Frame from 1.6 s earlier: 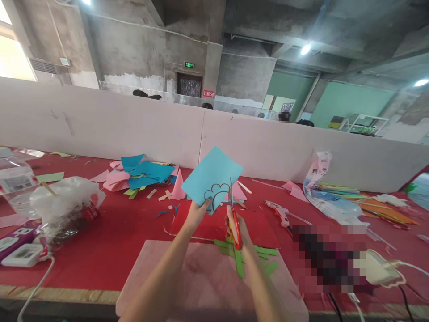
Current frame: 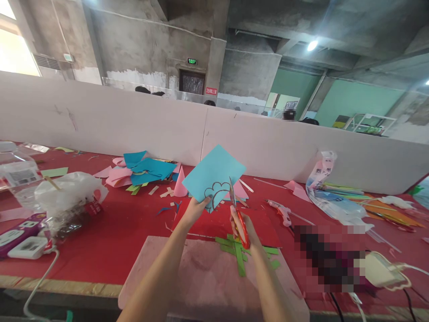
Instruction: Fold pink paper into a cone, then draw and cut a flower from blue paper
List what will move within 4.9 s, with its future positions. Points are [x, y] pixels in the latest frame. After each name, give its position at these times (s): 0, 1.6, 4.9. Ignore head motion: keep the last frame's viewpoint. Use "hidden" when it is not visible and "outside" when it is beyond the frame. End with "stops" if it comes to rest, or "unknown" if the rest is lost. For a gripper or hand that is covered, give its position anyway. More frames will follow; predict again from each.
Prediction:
blue paper with flower drawing: [214, 177] [213, 178] [222, 182]
red-handled scissors: [239, 218] hidden [232, 229]

